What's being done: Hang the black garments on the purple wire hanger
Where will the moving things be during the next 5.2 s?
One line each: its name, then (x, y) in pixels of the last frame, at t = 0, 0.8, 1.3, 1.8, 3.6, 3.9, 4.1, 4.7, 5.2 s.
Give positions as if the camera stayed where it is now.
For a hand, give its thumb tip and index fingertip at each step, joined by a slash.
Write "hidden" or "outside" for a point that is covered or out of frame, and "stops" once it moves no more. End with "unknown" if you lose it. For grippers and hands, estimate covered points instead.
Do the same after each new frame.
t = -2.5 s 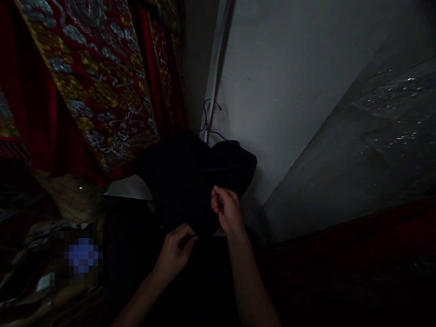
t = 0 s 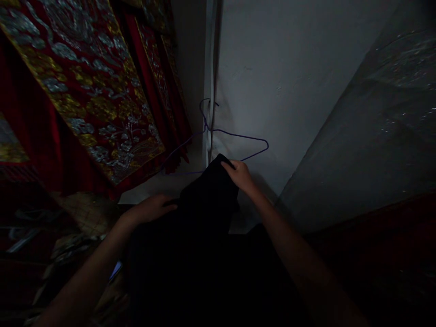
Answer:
black garment: (201, 227) (203, 214) (211, 208) (210, 209) (218, 201) (217, 209) (216, 215) (200, 212) (200, 212)
purple wire hanger: (211, 145) (211, 145) (208, 133) (206, 135) (242, 124) (212, 131) (213, 139) stops
left hand: (178, 204)/(173, 203) (173, 145)/(178, 145) (168, 141)/(170, 137) (171, 143)/(175, 142) (168, 174)/(183, 174) (185, 194)/(177, 185) (188, 202)/(182, 196) (194, 212)/(192, 207) (195, 212)/(192, 210)
right hand: (221, 162)/(226, 172) (247, 158)/(250, 140) (260, 134)/(258, 146) (261, 143)/(245, 150) unknown

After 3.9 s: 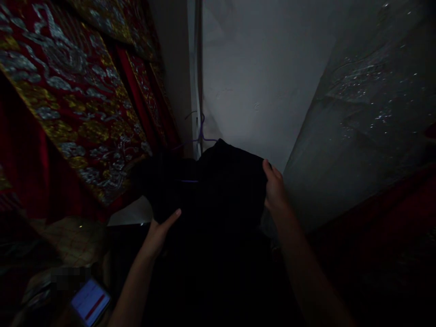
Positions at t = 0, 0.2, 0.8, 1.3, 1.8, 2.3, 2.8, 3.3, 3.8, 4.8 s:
black garment: (211, 223) (211, 229) (195, 227) (195, 227) (195, 227) (196, 227) (197, 222) (201, 230) (193, 234) (221, 248)
left hand: (179, 210)/(170, 200) (182, 218)/(175, 212) (189, 228)/(186, 222) (190, 227)/(187, 226) (189, 227)/(187, 226) (199, 248)/(199, 245) (200, 235)/(199, 236) (200, 171)/(201, 172) (147, 206)/(149, 207) (198, 244)/(195, 250)
right hand: (262, 160)/(254, 159) (265, 200)/(270, 194) (200, 236)/(201, 245) (197, 239)/(198, 247) (196, 240)/(198, 252) (195, 238)/(194, 250) (208, 161)/(207, 172) (203, 176)/(204, 186) (195, 217)/(196, 229) (231, 179)/(232, 186)

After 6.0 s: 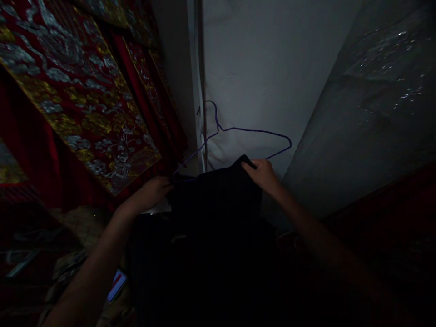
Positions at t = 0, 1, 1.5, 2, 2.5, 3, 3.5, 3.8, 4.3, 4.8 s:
black garment: (215, 232) (224, 218) (227, 209) (226, 216) (223, 218) (226, 212) (216, 215) (220, 207) (203, 262) (197, 237)
purple wire hanger: (225, 145) (207, 142) (209, 140) (208, 144) (211, 145) (209, 141) (210, 143) (217, 132) (186, 177) (173, 175)
left hand: (174, 186)/(172, 194) (175, 148)/(177, 143) (187, 151)/(189, 151) (179, 150)/(184, 149) (178, 149)/(184, 148) (181, 149)/(187, 150) (170, 152)/(172, 152) (179, 140)/(181, 134) (199, 182)/(203, 184) (168, 163)/(167, 165)
right hand: (243, 162)/(253, 172) (259, 138)/(254, 150) (295, 121)/(284, 133) (274, 141)/(256, 162) (275, 168)/(275, 167) (279, 131)/(278, 139) (273, 144)/(252, 155) (269, 145)/(263, 149) (225, 241)/(217, 237) (234, 169)/(231, 172)

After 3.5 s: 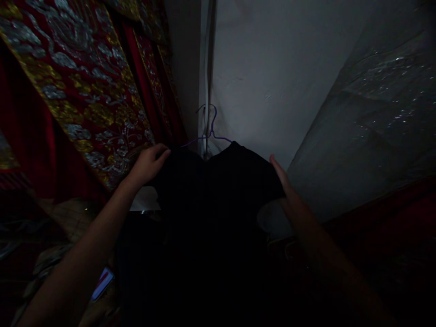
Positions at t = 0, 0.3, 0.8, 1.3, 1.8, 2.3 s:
black garment: (213, 218) (218, 210) (199, 266) (193, 239) (193, 209) (201, 222)
purple wire hanger: (211, 145) (220, 136) (185, 177) (172, 175) (192, 138) (205, 148)
left hand: (171, 151)/(172, 151) (182, 140)/(184, 134) (199, 184)/(203, 186) (169, 162)/(167, 164) (196, 194)/(199, 184) (197, 212)/(195, 201)
right hand: (274, 152)/(252, 161) (270, 153)/(264, 156) (222, 245)/(213, 241) (234, 174)/(230, 176) (250, 139)/(244, 141) (262, 169)/(259, 166)

